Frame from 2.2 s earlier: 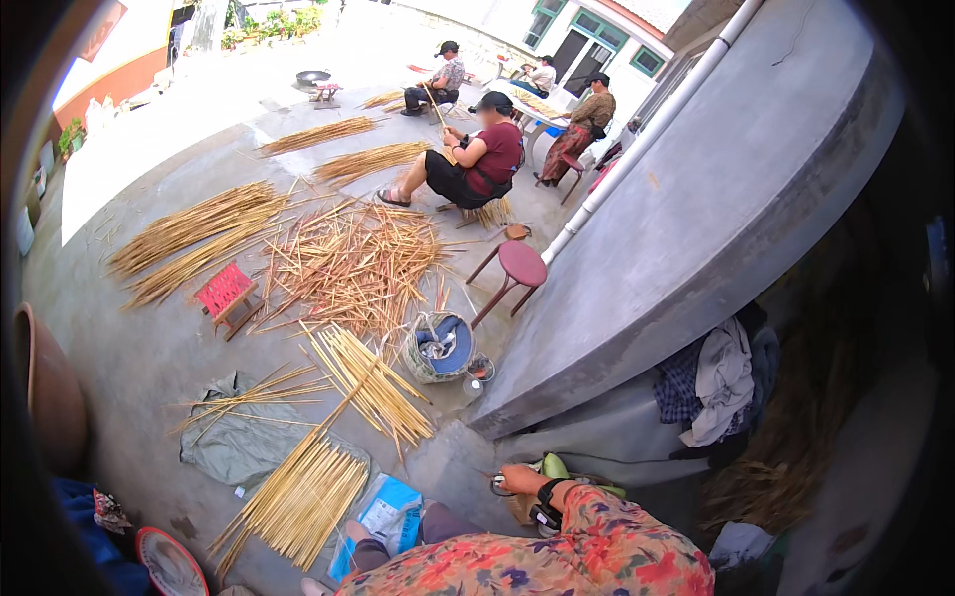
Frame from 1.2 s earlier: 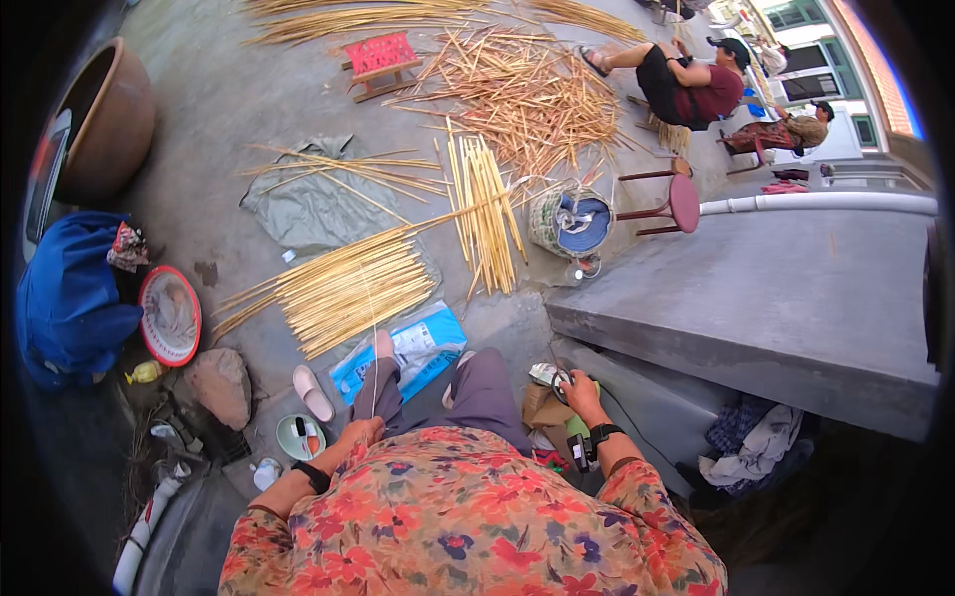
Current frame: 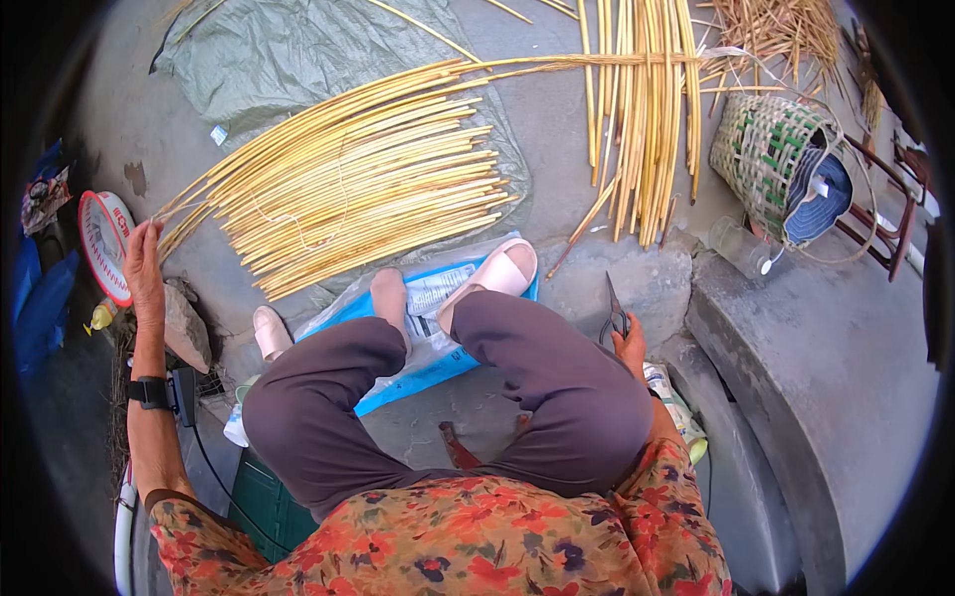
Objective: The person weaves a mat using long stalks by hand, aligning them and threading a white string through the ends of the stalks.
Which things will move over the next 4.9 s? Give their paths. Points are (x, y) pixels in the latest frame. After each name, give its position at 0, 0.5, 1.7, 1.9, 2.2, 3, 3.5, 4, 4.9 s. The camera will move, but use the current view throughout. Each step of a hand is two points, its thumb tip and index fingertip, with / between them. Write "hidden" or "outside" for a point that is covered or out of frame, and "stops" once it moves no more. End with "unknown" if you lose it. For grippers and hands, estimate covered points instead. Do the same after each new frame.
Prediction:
white string with needle: (298, 231) (290, 334) (308, 460) (321, 390) (294, 311) (310, 284) (310, 313) (324, 269) (296, 245)
row of aligned yellow stalks (mat): (358, 186) (358, 186) (358, 186) (338, 200) (360, 176) (354, 176) (349, 196) (342, 196) (294, 195)
left hand: (147, 233)/(151, 222) (166, 327)/(164, 312) (245, 485)/(241, 485) (242, 378)/(237, 375) (253, 240)/(250, 235) (273, 198)/(273, 196) (290, 309)/(288, 308) (315, 315)/(313, 310) (304, 288)/(304, 282)
right hand: (613, 334)/(628, 312) (617, 338)/(625, 321) (361, 366)/(359, 340) (343, 272)/(345, 236) (341, 195)/(334, 162) (344, 202)/(330, 175) (365, 246)/(349, 227) (334, 146)/(326, 129) (294, 160)/(267, 149)

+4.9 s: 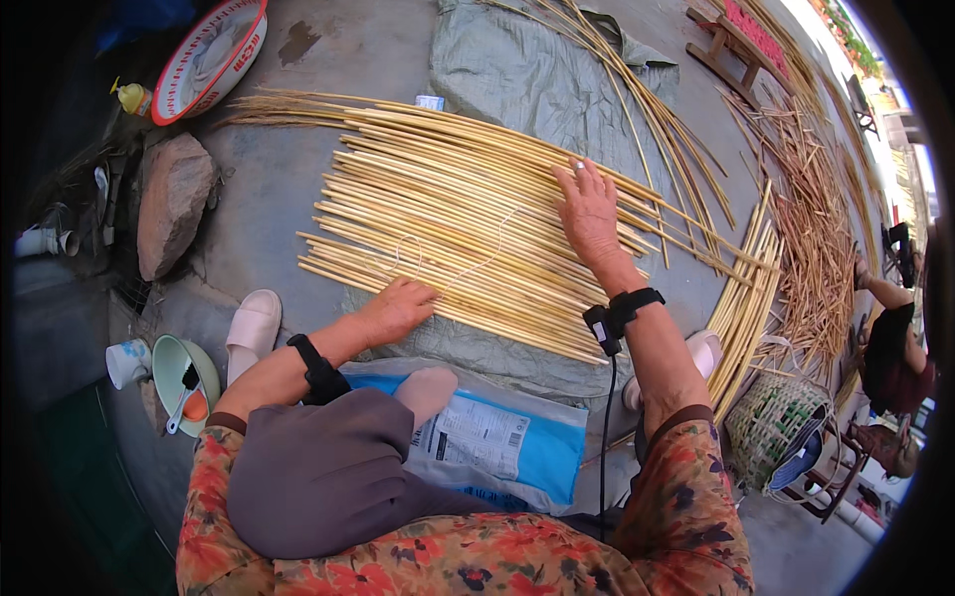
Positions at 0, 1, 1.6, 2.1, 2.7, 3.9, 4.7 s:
white string with needle: (460, 273) outside outside outside outside outside outside
left hand: (421, 322)/(423, 317) outside unknown

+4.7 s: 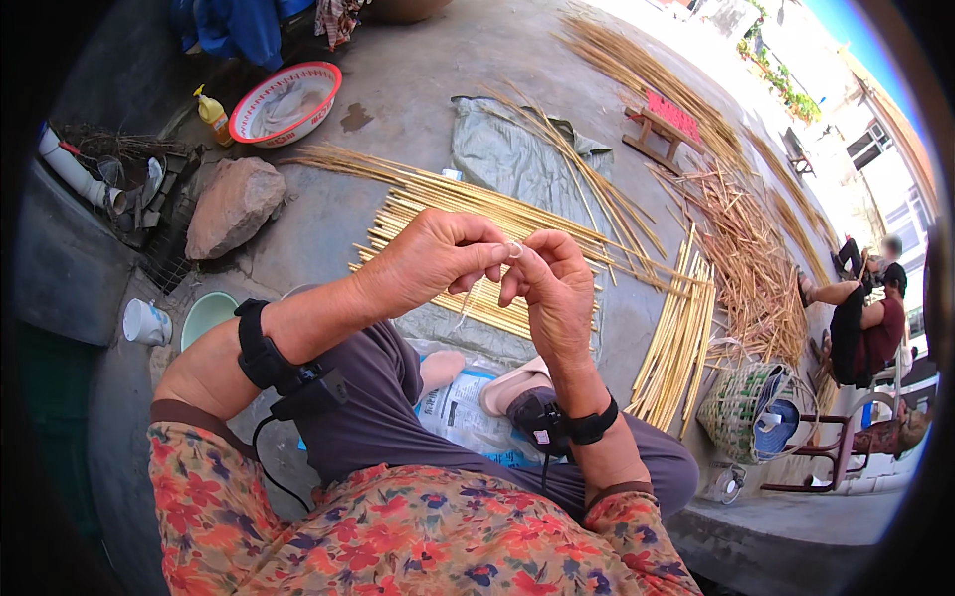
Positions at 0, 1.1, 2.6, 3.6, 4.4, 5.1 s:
white string with needle: (464, 310) (451, 315) (448, 324) (451, 319) (449, 320) (452, 346)
left hand: (507, 251)/(510, 260) (495, 255)/(500, 256) (504, 256)/(507, 271) (489, 264)/(488, 272) (482, 273)/(481, 277) (479, 281)/(481, 297)
right hand: (519, 252)/(521, 241) (506, 250)/(504, 248) (515, 267)/(512, 250) (497, 267)/(501, 243) (508, 277)/(506, 266) (512, 292)/(512, 289)

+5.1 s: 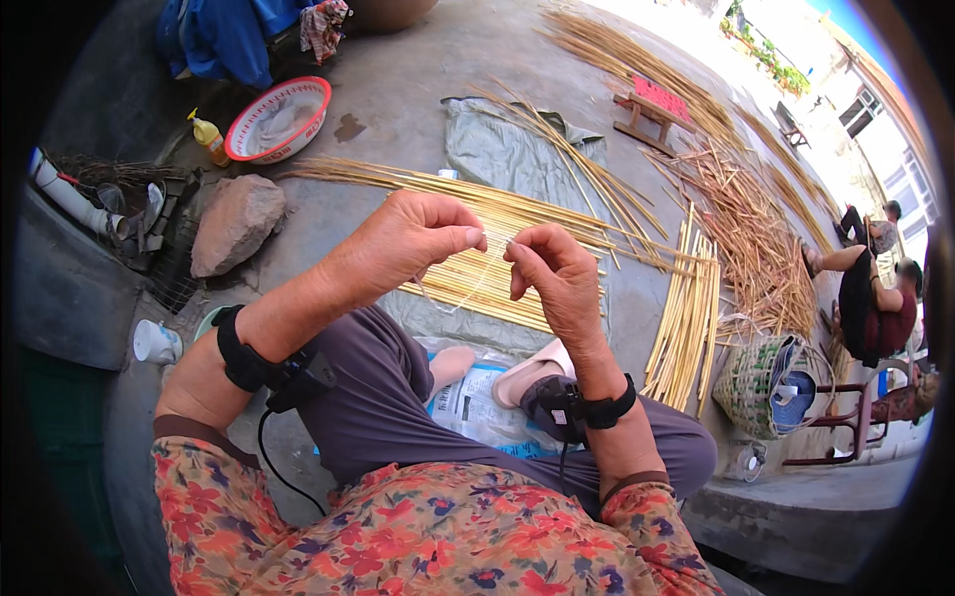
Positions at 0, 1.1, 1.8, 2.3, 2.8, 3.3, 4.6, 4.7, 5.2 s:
white string with needle: (460, 302) (508, 348) (443, 293) (431, 284) (520, 295) (512, 289) (487, 258) (487, 276) (525, 273)
pale pink slipper: (534, 372) (534, 372) (534, 372) (534, 372) (534, 372) (534, 372) (640, 362) (644, 367) (682, 481)
left hand: (479, 234)/(482, 250) (515, 259)/(513, 259) (489, 212)/(494, 216) (437, 192)/(447, 202) (525, 179)/(525, 193) (499, 171)/(501, 185) (454, 148)/(455, 153) (454, 149)/(454, 153) (485, 138)/(488, 146)
right hand: (512, 249)/(512, 248) (536, 261)/(532, 253) (515, 245)/(517, 211) (436, 265)/(435, 242) (574, 271)/(573, 260) (633, 257)/(629, 236) (647, 375)/(647, 379) (660, 379)/(659, 381) (733, 421)/(741, 410)

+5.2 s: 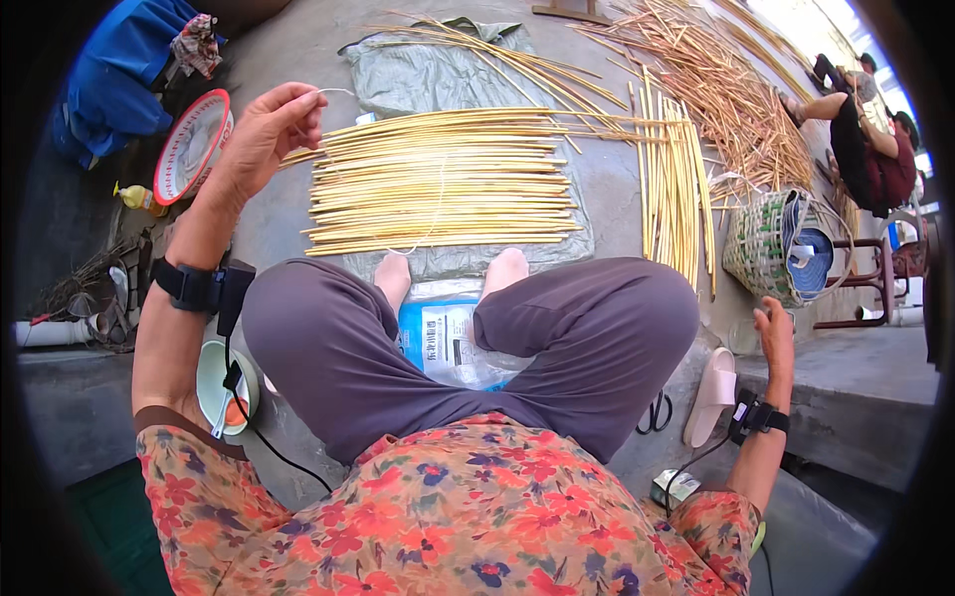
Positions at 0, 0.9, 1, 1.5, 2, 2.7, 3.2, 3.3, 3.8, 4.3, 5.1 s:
white string with needle: (430, 228) (280, 198) (281, 187) (343, 169) (375, 163) (381, 163) (431, 148) (429, 158) (473, 157) (481, 154) (477, 129)
row of aligned yellow stalks (mat): (440, 182) (440, 182) (440, 182) (440, 182) (440, 182) (440, 182) (440, 182) (440, 182) (428, 188) (421, 189) (427, 148)
left hand: (307, 94)/(318, 100) (129, 244)/(138, 238) (132, 241)/(139, 238) (195, 217)/(200, 220) (226, 228)/(230, 230) (262, 244)/(267, 245) (293, 256)/(298, 256) (287, 255)/(290, 251) (319, 230)/(321, 221) (331, 214)/(332, 207) (368, 215)/(374, 192)
right hand: (757, 318)/(763, 302) (539, 131)/(540, 135) (568, 128)/(569, 130) (663, 104)/(664, 108) (661, 77)/(665, 80) (722, 3)/(720, 4) outside outside (463, 101)/(464, 100) (453, 109)/(451, 108) (450, 74)/(450, 72)

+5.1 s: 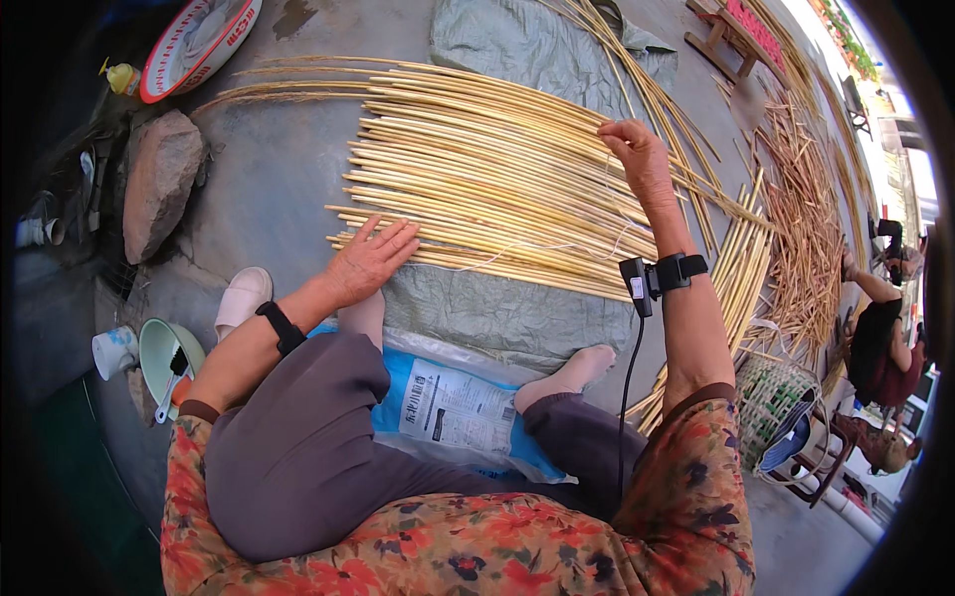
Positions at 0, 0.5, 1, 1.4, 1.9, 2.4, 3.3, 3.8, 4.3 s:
white string with needle: (597, 246) (532, 290) (464, 334) (413, 365) (432, 337) (417, 341) (428, 346) (419, 340) (415, 340)
row of aligned yellow stalks (mat): (500, 179) (486, 232) (436, 289) (463, 206) (479, 185) (451, 184) (478, 186) (477, 184) (471, 183)
left hand: (391, 273)/(410, 243) (381, 327)/(397, 292) (308, 338)/(313, 335) (355, 277)/(366, 279) (372, 265)/(384, 252) (374, 262)/(383, 250) (397, 257)/(401, 252) (408, 249)/(406, 245) (408, 248)/(406, 247)

